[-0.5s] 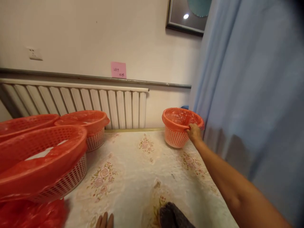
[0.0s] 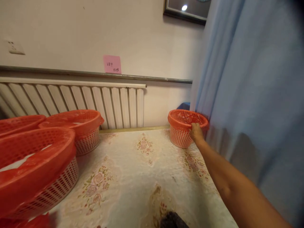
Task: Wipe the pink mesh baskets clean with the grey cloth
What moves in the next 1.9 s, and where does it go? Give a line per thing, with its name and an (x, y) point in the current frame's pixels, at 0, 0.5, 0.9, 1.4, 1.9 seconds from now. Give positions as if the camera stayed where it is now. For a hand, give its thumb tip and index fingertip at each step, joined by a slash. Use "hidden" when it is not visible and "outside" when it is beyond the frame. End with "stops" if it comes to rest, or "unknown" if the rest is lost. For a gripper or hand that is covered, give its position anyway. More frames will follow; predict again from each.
right hand: (191, 129)/(190, 126) (181, 158)/(178, 151) outside outside outside

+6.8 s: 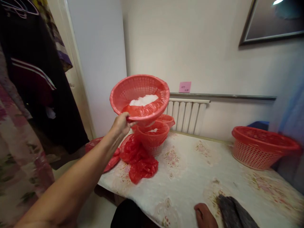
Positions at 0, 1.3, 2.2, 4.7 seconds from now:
pink mesh basket: (140, 103) (193, 173) (192, 173) (187, 173)
red plastic bag with white paper: (141, 103) (194, 169) (194, 171) (190, 162)
left hand: (131, 116)/(131, 112) (170, 166)/(174, 173) (169, 175)/(167, 173) (165, 132)/(164, 131)
right hand: (197, 211)/(195, 211) (227, 189)/(225, 185) (226, 191)/(222, 187) (219, 138)/(214, 135)

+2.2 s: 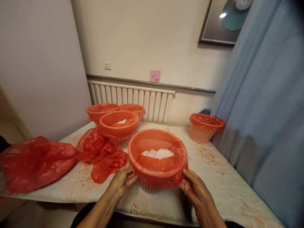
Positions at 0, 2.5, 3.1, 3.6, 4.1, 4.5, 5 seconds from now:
red plastic bag with white paper: (158, 158) (156, 150) (154, 148) (153, 149) (153, 145) (155, 150) (156, 155)
left hand: (134, 168)/(132, 167) (132, 124)/(131, 123) (133, 124)/(133, 124) unknown
right hand: (181, 170)/(179, 166) (179, 125)/(176, 123) (177, 127)/(174, 126) (164, 123)/(165, 125) (178, 122)/(177, 123) (182, 143)/(178, 132) (183, 165)/(173, 150)

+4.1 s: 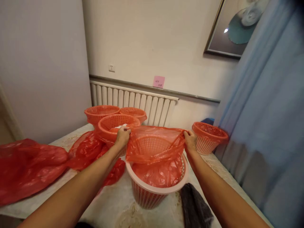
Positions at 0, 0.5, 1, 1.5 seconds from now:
red plastic bag with white paper: (156, 156) (161, 165) (162, 172) (162, 158)
left hand: (132, 128)/(132, 129) (137, 160)/(144, 139) (130, 172)/(144, 160) (138, 147)/(135, 145)
right hand: (184, 131)/(182, 133) (192, 159)/(185, 144) (193, 186)/(181, 166) (194, 153)/(191, 146)

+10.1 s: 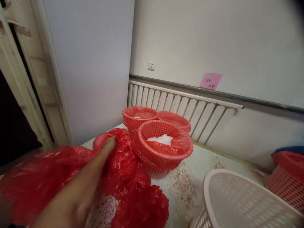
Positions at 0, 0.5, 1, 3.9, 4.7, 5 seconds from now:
pink mesh basket: (247, 206) (247, 206) (247, 206) outside stops

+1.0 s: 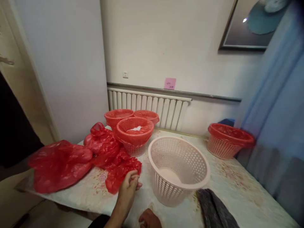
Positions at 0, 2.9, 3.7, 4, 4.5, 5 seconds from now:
pink mesh basket: (177, 170) (173, 165) (173, 164) (173, 164) (173, 162) (172, 168)
grey cloth: (215, 210) (215, 210) (221, 216) (227, 206) (194, 183) (198, 178)
left hand: (138, 175)/(137, 172) (193, 193)/(193, 193) (192, 192)/(193, 193) (192, 191)/(193, 194) (190, 186)/(190, 192) (170, 181)/(169, 186)
right hand: (142, 226)/(139, 224) (277, 222)/(265, 204) (227, 208)/(221, 204) (237, 204)/(236, 185) (207, 196)/(194, 179) (211, 185)/(203, 178)

